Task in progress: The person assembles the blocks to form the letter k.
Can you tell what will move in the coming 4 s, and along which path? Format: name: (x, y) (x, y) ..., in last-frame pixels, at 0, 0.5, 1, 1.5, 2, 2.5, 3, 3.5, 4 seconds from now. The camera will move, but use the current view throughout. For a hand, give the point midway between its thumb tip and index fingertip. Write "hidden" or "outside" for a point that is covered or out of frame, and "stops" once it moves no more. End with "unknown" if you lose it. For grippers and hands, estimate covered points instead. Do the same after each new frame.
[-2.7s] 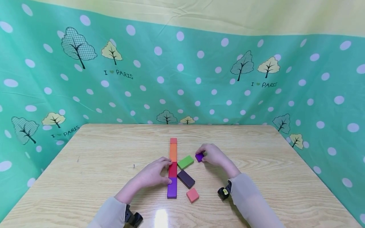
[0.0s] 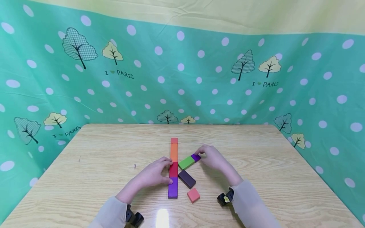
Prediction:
small salmon-pink square block: (193, 195) (193, 195) (193, 195) (193, 195) (193, 195) (194, 195) (197, 192) (197, 189) (197, 189)
right hand: (196, 158) (198, 166) (197, 175) (193, 187) (194, 193) (194, 197) (196, 195) (197, 192) (197, 191)

